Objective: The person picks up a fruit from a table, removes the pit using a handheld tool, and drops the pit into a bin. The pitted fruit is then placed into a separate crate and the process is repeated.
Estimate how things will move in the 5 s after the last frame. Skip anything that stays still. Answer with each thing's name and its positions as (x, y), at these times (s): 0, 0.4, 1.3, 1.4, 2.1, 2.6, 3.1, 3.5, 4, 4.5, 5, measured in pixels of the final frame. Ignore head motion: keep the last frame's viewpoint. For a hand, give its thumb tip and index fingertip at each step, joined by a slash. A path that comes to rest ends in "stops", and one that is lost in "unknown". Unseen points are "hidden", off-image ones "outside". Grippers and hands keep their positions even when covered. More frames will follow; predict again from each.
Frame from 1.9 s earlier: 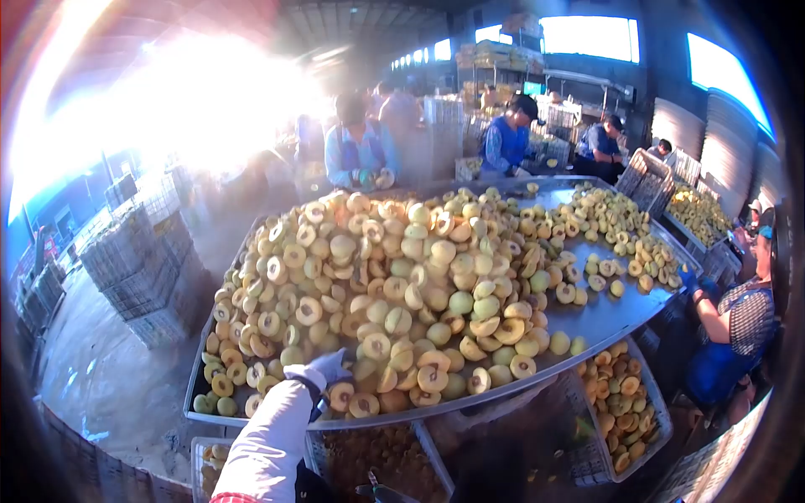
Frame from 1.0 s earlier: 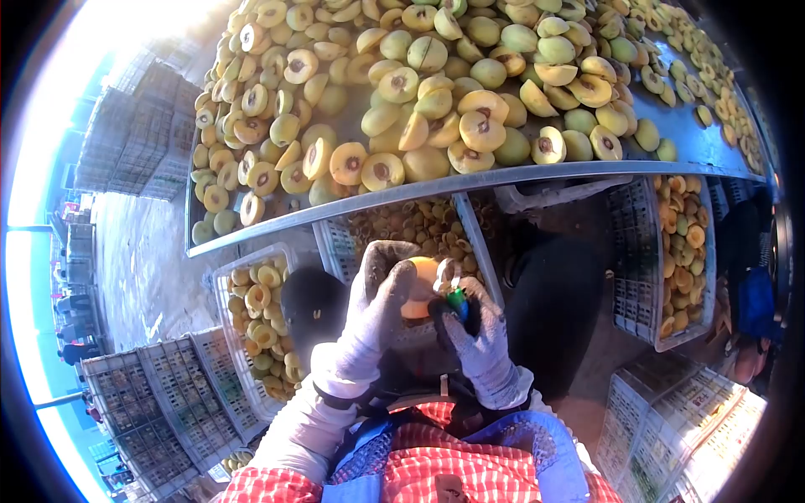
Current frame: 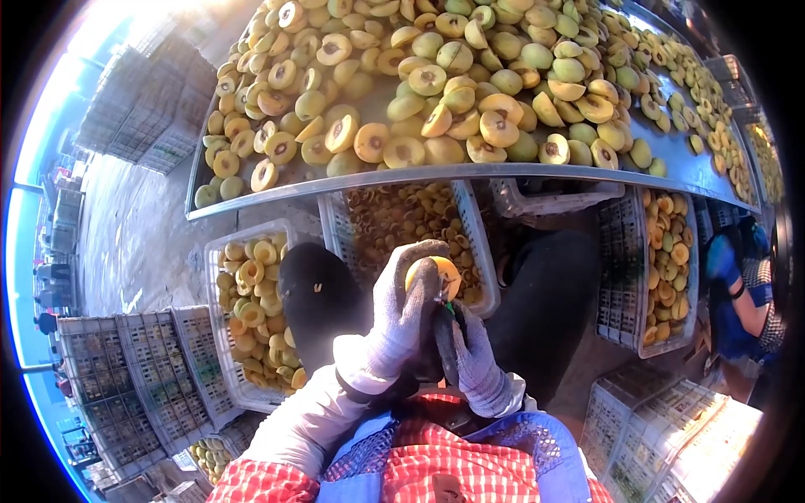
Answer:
pitting tool with blue-green handle: (448, 306) (450, 306) (448, 324) (448, 335) (456, 314) (449, 338) (437, 346) (457, 313) (436, 321) (423, 294) (451, 250)
peach half: (433, 279) (436, 278) (441, 288) (441, 288) (444, 289) (442, 289) (447, 302) (398, 296) (290, 369) hidden hidden
peach half: (372, 142) (372, 142) (372, 142) (372, 142) (372, 142) (372, 142) (372, 142) (372, 142) (372, 142) (370, 137) (412, 197)
peach half: (404, 153) (404, 153) (404, 153) (404, 153) (404, 153) (404, 153) (404, 153) (404, 153) (404, 153) (404, 153) (429, 157)
peach pit: hidden hidden hidden hidden hidden (372, 151) (447, 307) (445, 288) hidden hidden hidden
left hand: (431, 266)/(438, 246) (443, 256)/(451, 251) (448, 277)/(444, 269) (453, 281)/(447, 267) (444, 278)/(455, 263) (457, 281)/(463, 262) (451, 285)/(453, 291) (375, 272)/(397, 272) (299, 376)/(279, 361) (362, 159)/(352, 122) (415, 194)/(394, 163)
right hand: (437, 330)/(440, 303) (431, 334)/(438, 305) (433, 335)/(438, 323) (435, 336)/(434, 329) (432, 345)/(436, 317) (437, 340)/(416, 344) (429, 362)/(419, 350) (467, 303)/(450, 334) (440, 308)/(426, 335) (429, 298)/(417, 313) (436, 267)/(438, 253)

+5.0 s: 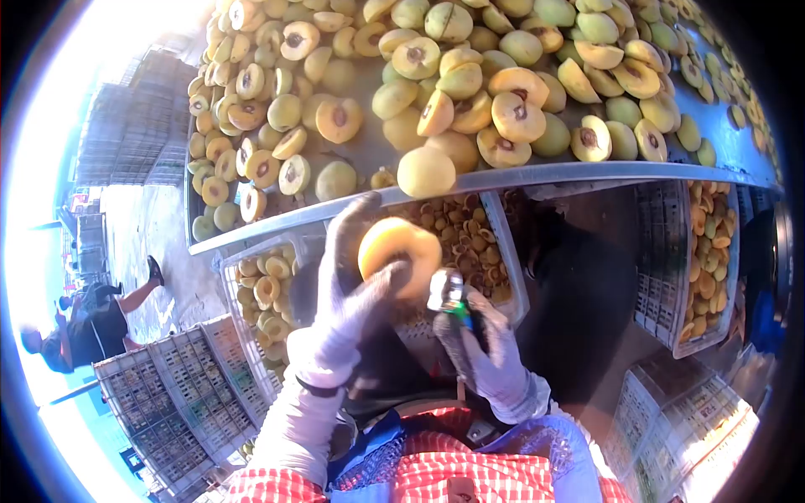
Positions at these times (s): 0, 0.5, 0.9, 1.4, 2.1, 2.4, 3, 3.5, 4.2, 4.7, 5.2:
pitting tool with blue-green handle: (458, 308) (460, 343) (473, 341) (459, 364) (470, 356) (469, 357) (466, 373) (434, 398) (472, 365) (465, 352) (474, 312)
peach half: (399, 257) (438, 312) (442, 320) (433, 334) (440, 334) (448, 327) (462, 331) (436, 352) (426, 317) hidden hidden
peach half: (426, 172) (383, 167) (383, 167) (383, 167) (383, 167) (383, 167) (383, 167) (383, 167) (383, 167) (383, 167) (389, 156)
peach pit: hidden hidden hidden hidden hidden hidden (459, 348) (428, 372) (471, 339) hidden hidden
left hand: (400, 260)/(373, 203) (424, 320)/(421, 275) (439, 336)/(427, 294) (424, 340)/(430, 301) (442, 347)/(432, 306) (461, 336)/(452, 304) (450, 326)/(471, 319) (414, 355)/(435, 345) (391, 320)/(420, 310) (261, 346)/(244, 334) (404, 171)/(380, 148)
right hand: (439, 332)/(442, 314) (444, 357)/(455, 325) (458, 355)/(467, 329) (450, 373)/(462, 357) (457, 372)/(463, 343) (459, 376)/(464, 347) (478, 357)/(469, 398) (446, 382)/(446, 420) (489, 342)/(464, 364) (467, 340)/(449, 354) (477, 316)/(463, 305)

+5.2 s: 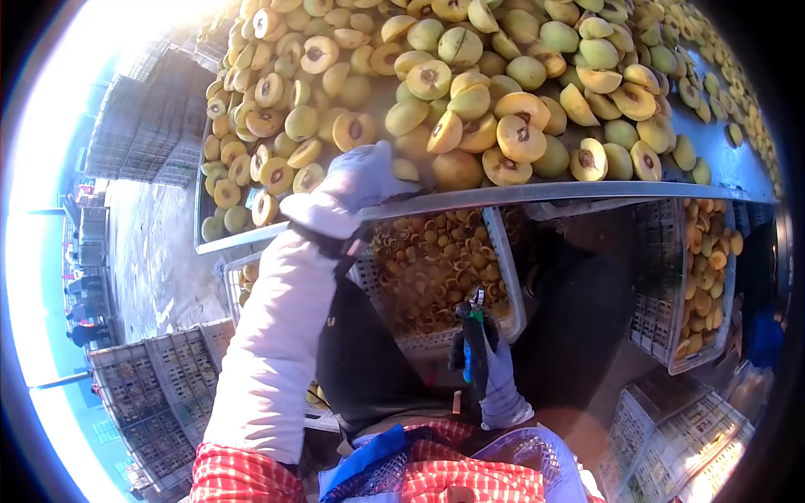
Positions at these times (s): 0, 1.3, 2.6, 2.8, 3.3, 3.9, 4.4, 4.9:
pitting tool with blue-green handle: (474, 321) (455, 382) (441, 318) (468, 305) (434, 351) (462, 350) (447, 387) (443, 359)
peach half: (400, 171) (457, 345) hidden hidden hidden hidden hidden hidden
peach half: (309, 179) (309, 179) (417, 282) (428, 298) (413, 314) (443, 322) (443, 343) hidden
left hand: (414, 185)/(392, 162) (438, 334)/(472, 321) (415, 273)/(402, 246) (430, 299)/(419, 265) (423, 323)/(409, 297) (440, 325)/(444, 292) (447, 343)/(465, 321) (275, 322)/(256, 305)
right hand: (477, 325)/(464, 315) (468, 372)/(454, 408) (431, 339)/(431, 319) (448, 323)/(455, 304) (427, 371)/(441, 346) (450, 368)/(458, 350) (460, 371)/(445, 408) (453, 343)/(434, 378)

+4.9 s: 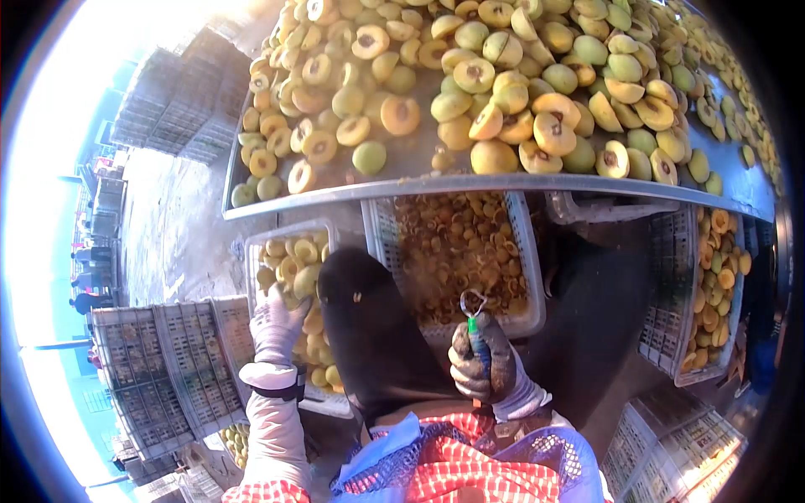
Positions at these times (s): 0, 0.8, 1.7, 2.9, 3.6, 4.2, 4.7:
pitting tool with blue-green handle: (474, 328) (479, 288) (494, 316) (493, 332) (495, 339) (485, 348) (476, 361)
greenish peach half: (369, 157) (459, 256) (475, 296) (475, 301) (484, 309) (489, 311) (487, 328)
left hand: (303, 286)/(284, 267) (444, 231)/(468, 226) (472, 283)/(481, 269) (492, 293)/(490, 281) (501, 304)/(499, 284) (508, 299)/(510, 286) (489, 309)/(503, 309)
right hand: (485, 314)/(463, 347) (465, 307)/(466, 284) (481, 336)/(486, 317) (481, 347)/(483, 322) (483, 357)/(487, 333) (497, 340)/(472, 367) (489, 348)/(481, 384)

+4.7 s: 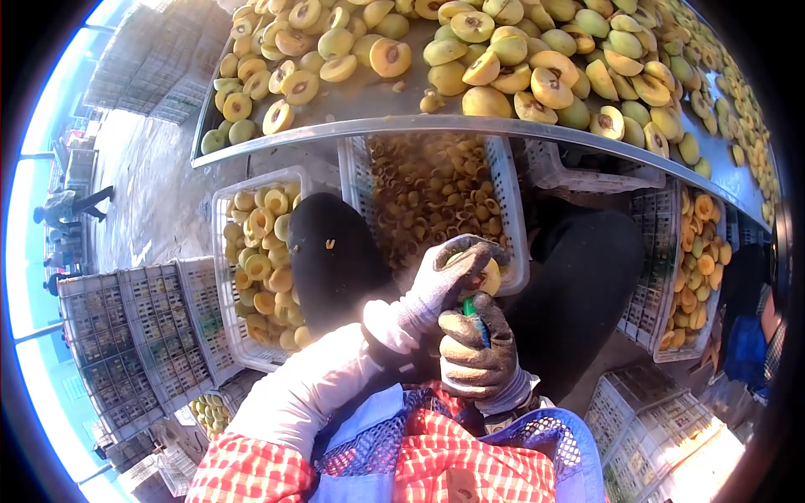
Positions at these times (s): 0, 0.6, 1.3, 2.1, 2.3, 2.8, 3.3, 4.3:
pitting tool with blue-green handle: (470, 309) (466, 288) (466, 260) (498, 223) (488, 248) (472, 275) (488, 264) (515, 206)
orange peach half: (390, 57) (390, 57) (410, 101) (443, 185) (449, 222) (457, 242) (407, 257) hidden
peach half: hidden hidden hidden (350, 103) (350, 103) (350, 103) (350, 103) (410, 132)
left hand: (485, 251)/(497, 255) (254, 238)/(251, 232) outside (468, 157)/(459, 135) (463, 193)/(459, 172) (472, 214)/(471, 197) (414, 227)/(422, 209) (422, 121)/(414, 105)
right hand: (484, 296)/(477, 335) (480, 272)/(459, 313) (471, 253)/(450, 268) (494, 242)/(477, 241) (470, 266)/(481, 241) (463, 291)/(455, 279) (489, 286)/(478, 281) (491, 222)/(501, 199)

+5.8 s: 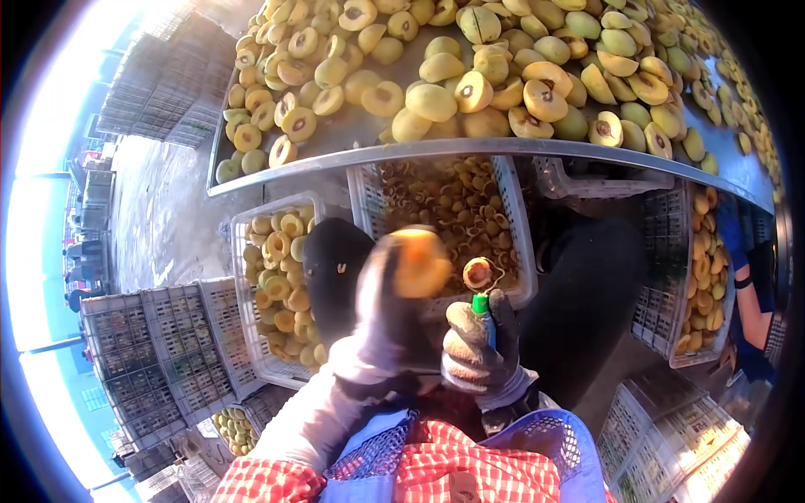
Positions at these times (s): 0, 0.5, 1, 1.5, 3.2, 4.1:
pitting tool with blue-green handle: (481, 304) (459, 267) (453, 251) (464, 275) (470, 301) (439, 258)
peach half: (283, 152) (282, 109) (434, 219) (442, 240) (413, 271) hidden
peach half: (299, 123) (299, 123) (299, 123) (299, 123) (299, 123) (379, 154)
peach pit: hidden hidden (441, 219) (453, 246) (466, 271) (435, 229)
left hand: (388, 244)/(409, 240) (315, 125)/(292, 108) (429, 196)/(433, 186) (433, 229)/(431, 205) (391, 254)/(405, 247) (387, 159)/(374, 125)
right hand: (496, 290)/(478, 337) (467, 259)/(440, 288) (438, 271)/(446, 252) (454, 287)/(460, 263) (484, 289)/(471, 334) (451, 242)/(425, 282)

